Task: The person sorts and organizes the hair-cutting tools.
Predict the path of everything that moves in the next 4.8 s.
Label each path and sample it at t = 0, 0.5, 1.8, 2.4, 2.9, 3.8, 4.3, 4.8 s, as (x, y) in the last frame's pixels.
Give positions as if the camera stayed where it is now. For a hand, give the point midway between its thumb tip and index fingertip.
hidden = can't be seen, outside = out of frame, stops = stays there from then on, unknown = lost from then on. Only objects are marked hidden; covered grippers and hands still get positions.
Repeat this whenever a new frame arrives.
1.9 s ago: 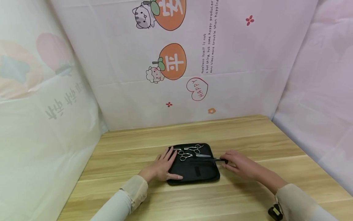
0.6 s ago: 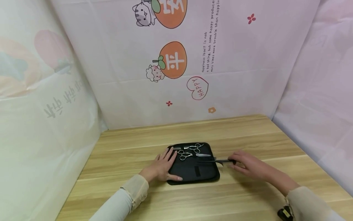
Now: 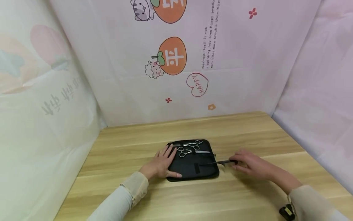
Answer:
black tail comb: (220, 162) (219, 161) (219, 159) (218, 160) (217, 160) (216, 161) (215, 161) (213, 161)
right hand: (234, 164) (232, 162) (231, 162) (227, 162) stops

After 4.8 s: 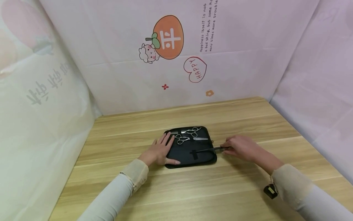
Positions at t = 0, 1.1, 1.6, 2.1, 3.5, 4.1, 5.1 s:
black tail comb: (212, 149) (207, 150) (206, 150) (204, 151) (198, 152) stops
right hand: (226, 151) (221, 152) (219, 152) (217, 152) (210, 153) stops

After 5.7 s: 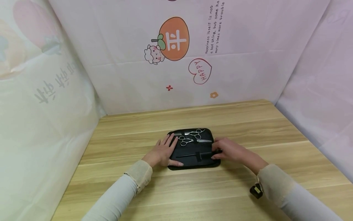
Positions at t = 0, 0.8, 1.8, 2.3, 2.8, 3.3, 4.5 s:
right hand: (216, 157) (214, 157) (212, 157) (211, 157) (209, 157) (208, 157) (205, 157)

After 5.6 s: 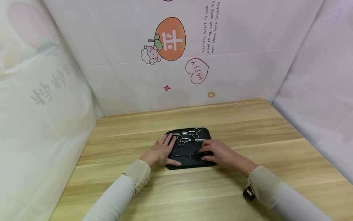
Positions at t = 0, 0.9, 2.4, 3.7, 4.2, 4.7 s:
right hand: (204, 156) (207, 156) (210, 155) (211, 155) stops

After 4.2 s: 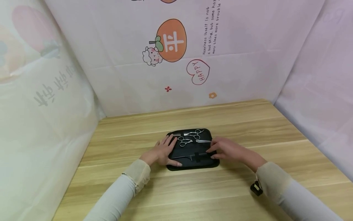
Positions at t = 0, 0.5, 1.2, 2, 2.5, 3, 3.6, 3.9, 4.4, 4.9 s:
left hand: (182, 151) (181, 147) (177, 139) (176, 132) stops
right hand: (213, 156) (213, 153) (211, 148) (208, 131) stops

